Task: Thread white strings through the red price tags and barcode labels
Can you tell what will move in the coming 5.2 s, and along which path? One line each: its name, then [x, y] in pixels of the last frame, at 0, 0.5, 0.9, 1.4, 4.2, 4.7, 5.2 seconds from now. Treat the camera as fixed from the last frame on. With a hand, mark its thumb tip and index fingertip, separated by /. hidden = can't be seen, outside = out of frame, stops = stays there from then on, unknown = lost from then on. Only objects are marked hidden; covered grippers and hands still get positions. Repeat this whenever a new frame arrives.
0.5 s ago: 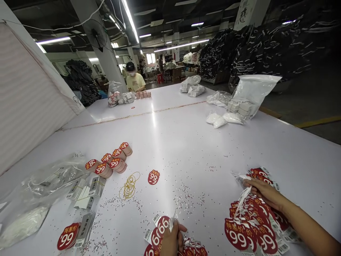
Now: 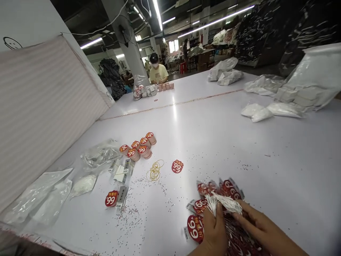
bunch of red price tags with white strings: [210, 222] [210, 234] [208, 237] [205, 226] [173, 225] [177, 231] [182, 229]
right hand: [231, 210]/[222, 200] [194, 193]/[199, 199] [192, 183]/[191, 174] [206, 228]/[197, 204] unknown

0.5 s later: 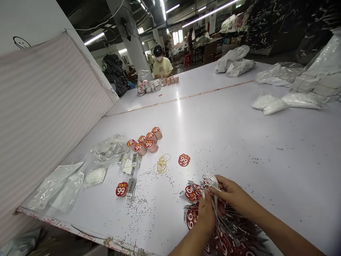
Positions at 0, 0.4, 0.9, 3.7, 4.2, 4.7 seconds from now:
bunch of red price tags with white strings: [221, 222] [219, 225] [215, 215] [184, 213] [188, 218] [192, 217]
right hand: [204, 183]/[209, 190] [201, 174]/[200, 167] [216, 218]/[206, 195] unknown

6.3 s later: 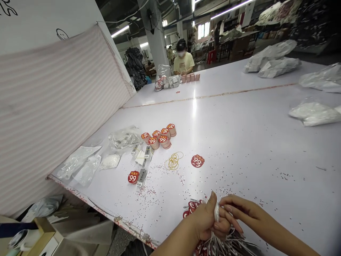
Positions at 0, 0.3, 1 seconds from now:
left hand: [207, 189]/[238, 231] [207, 186]/[237, 237] [214, 186]/[229, 218]
right hand: [225, 203]/[219, 208] [216, 203]/[214, 209] [226, 206]/[211, 196]

